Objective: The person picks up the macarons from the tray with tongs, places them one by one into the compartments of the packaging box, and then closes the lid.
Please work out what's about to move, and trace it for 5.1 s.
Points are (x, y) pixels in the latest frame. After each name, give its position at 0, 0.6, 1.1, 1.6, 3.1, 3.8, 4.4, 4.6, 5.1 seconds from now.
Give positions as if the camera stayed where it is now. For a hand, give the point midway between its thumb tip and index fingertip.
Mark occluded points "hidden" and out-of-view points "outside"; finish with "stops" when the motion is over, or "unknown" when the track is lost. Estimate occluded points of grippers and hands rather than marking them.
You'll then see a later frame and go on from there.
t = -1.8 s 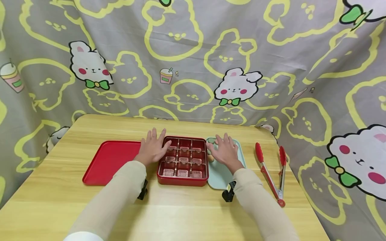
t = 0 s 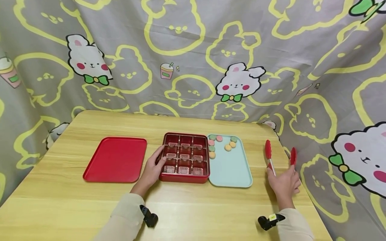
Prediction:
red-tipped metal tongs: (282, 169) (280, 168) (276, 168) (271, 167) (249, 163) (235, 165) (230, 167) stops
right hand: (284, 168) (283, 170) (281, 171) (274, 175) (256, 174) (243, 175) (238, 176) stops

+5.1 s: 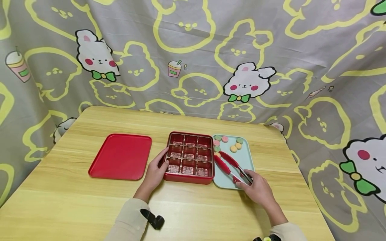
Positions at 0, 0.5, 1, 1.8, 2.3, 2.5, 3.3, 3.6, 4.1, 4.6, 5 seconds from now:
red-tipped metal tongs: (234, 169) (236, 163) (234, 156) (227, 155) (228, 155) (232, 155) (244, 159) (246, 160) stops
yellow macaron: (218, 155) (220, 148) (216, 141) (203, 146) stops
right hand: (242, 178) (245, 172) (242, 165) (235, 164) (236, 164) (240, 164) (253, 169) (255, 169) stops

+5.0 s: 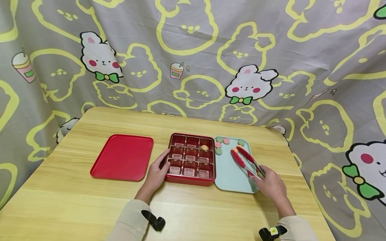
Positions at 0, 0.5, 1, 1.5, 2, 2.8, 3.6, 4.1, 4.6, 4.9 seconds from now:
red-tipped metal tongs: (249, 163) (246, 160) (241, 156) (232, 154) (222, 153) (214, 152) (221, 152) (231, 154) (238, 156) (243, 157)
yellow macaron: (236, 150) (232, 147) (225, 142) (216, 140) (205, 140) (190, 147) stops
right hand: (257, 173) (254, 170) (249, 166) (240, 163) (230, 161) (222, 160) (230, 160) (239, 163) (247, 164) (251, 166)

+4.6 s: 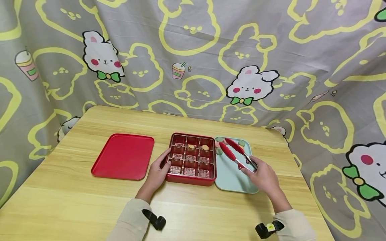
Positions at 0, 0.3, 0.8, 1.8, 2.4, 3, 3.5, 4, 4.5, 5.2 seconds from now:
red-tipped metal tongs: (239, 156) (243, 157) (249, 159) (252, 160) (248, 156) (236, 151) (224, 148) (216, 148) (209, 148) (209, 148)
yellow macaron: (242, 147) (242, 147) (242, 147) (241, 148) (236, 144) (223, 139) (211, 136) (203, 135) hidden hidden
right hand: (248, 165) (252, 166) (257, 168) (260, 169) (256, 166) (245, 161) (232, 157) (224, 156) (217, 156) (216, 156)

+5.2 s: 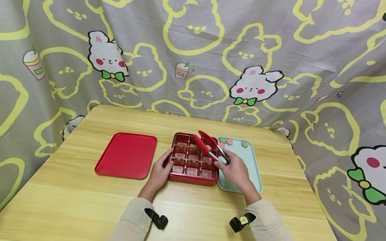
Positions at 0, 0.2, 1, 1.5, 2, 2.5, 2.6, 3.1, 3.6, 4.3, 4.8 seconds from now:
red-tipped metal tongs: (212, 149) (210, 148) (201, 151) (202, 151) (209, 148) (221, 148) (223, 148) (232, 153) (236, 157) (236, 163) (236, 164)
right hand: (219, 157) (218, 156) (209, 157) (210, 157) (216, 156) (227, 156) (230, 157) (240, 162) (244, 165) (245, 173) (245, 174)

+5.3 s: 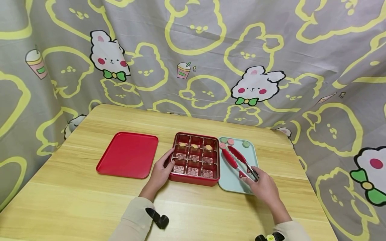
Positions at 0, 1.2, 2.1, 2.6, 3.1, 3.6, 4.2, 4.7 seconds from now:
red-tipped metal tongs: (241, 164) (234, 168) (234, 167) (241, 163) (249, 161) (254, 160) (256, 158) (257, 157)
green macaron: (227, 151) (214, 153) (207, 159) stops
right hand: (249, 174) (242, 175) (243, 175) (249, 173) (257, 171) (262, 171) (265, 167) (264, 166)

